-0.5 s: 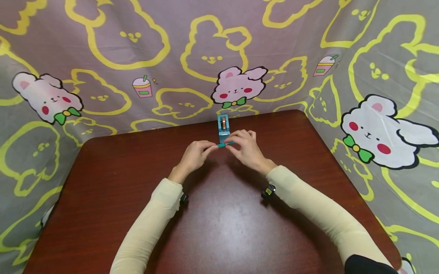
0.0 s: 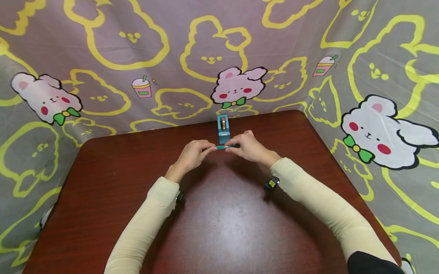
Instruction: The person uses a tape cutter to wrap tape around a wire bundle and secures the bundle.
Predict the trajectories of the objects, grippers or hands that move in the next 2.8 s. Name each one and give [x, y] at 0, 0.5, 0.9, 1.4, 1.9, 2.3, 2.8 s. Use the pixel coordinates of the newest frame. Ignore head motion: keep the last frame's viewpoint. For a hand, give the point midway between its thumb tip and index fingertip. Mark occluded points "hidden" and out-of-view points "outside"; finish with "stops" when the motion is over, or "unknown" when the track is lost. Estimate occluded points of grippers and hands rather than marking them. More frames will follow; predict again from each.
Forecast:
left hand: [216, 149] [217, 151] [213, 152] [210, 153] [203, 150] [201, 150] [205, 152]
right hand: [224, 150] [228, 156] [235, 152] [233, 147] stops

